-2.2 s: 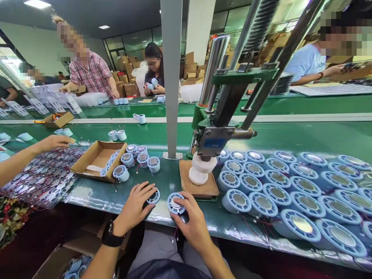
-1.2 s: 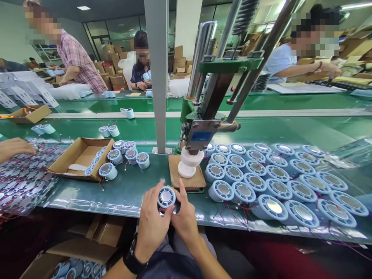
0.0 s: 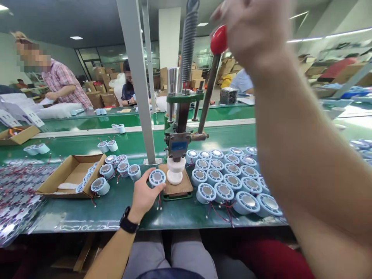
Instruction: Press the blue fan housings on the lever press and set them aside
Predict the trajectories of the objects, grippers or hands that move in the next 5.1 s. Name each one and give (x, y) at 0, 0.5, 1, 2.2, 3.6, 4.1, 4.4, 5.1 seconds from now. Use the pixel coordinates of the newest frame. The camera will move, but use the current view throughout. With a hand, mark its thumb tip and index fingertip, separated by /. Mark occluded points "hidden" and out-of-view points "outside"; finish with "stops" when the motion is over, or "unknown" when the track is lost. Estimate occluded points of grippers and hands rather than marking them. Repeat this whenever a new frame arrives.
blue fan housing: (157, 180) (175, 175) (176, 176) (190, 189) hidden hidden hidden hidden
round blue grille cap: (157, 177) hidden hidden (190, 185) hidden hidden hidden hidden
blue fan housing: (134, 172) (134, 172) (134, 172) (134, 172) (134, 172) (139, 178) (157, 208) (156, 210)
round blue grille cap: hidden hidden hidden hidden (126, 202) (127, 200) (148, 206) (156, 206)
left hand: (163, 185)/(157, 172) (180, 177)/(175, 162) (137, 179)/(143, 168) unknown
right hand: (251, 0)/(227, 50) outside/(211, 41) unknown

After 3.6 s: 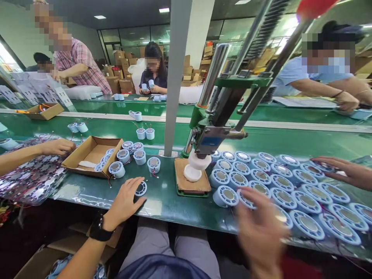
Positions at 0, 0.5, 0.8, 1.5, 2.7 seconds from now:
press lever with red knob: (273, 70) (273, 70) (273, 70) (273, 70) (260, 79)
blue fan housing: (154, 165) (155, 167) (171, 200) (170, 202) (196, 167)
round blue grille cap: (140, 188) (141, 186) (163, 197) (170, 197) hidden
left hand: (142, 194)/(144, 178) (143, 190)/(138, 176) (163, 204)/(159, 180) (173, 204)/(171, 187) (204, 172)/(200, 157)

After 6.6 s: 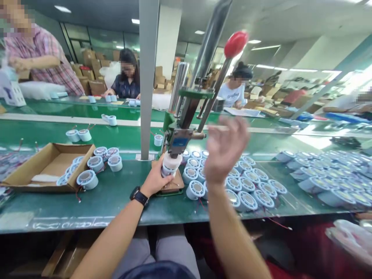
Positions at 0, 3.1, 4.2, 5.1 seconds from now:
blue fan housing: hidden hidden (151, 204) (148, 190)
round blue grille cap: hidden (75, 163) (150, 200) (149, 187)
left hand: (173, 176)/(166, 153) (84, 163)/(84, 165) (149, 210)/(150, 184) (153, 195)/(151, 180)

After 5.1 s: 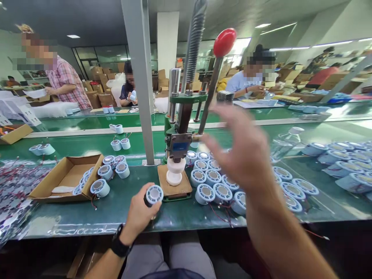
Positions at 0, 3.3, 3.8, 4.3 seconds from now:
right hand: (198, 137)/(199, 111) (302, 147)/(312, 145) (236, 137)/(242, 134) (226, 121)/(225, 129)

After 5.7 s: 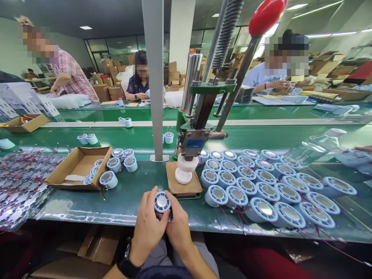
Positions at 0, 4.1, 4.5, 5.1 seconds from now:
press lever with red knob: (238, 81) hidden (272, 164) (270, 164)
blue fan housing: (163, 205) (185, 173) stops
left hand: (162, 208)/(159, 189) (193, 176)/(184, 157) stops

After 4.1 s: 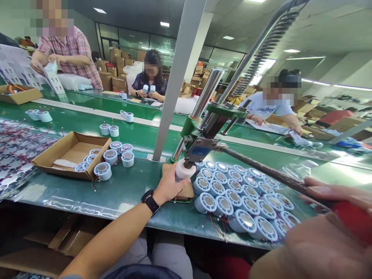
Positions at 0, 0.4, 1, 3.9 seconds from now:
press lever with red knob: hidden (269, 180) (270, 180) (245, 107)
left hand: (189, 180)/(184, 161) (188, 179)/(183, 162) (188, 179)/(184, 164) (88, 133)/(85, 141)

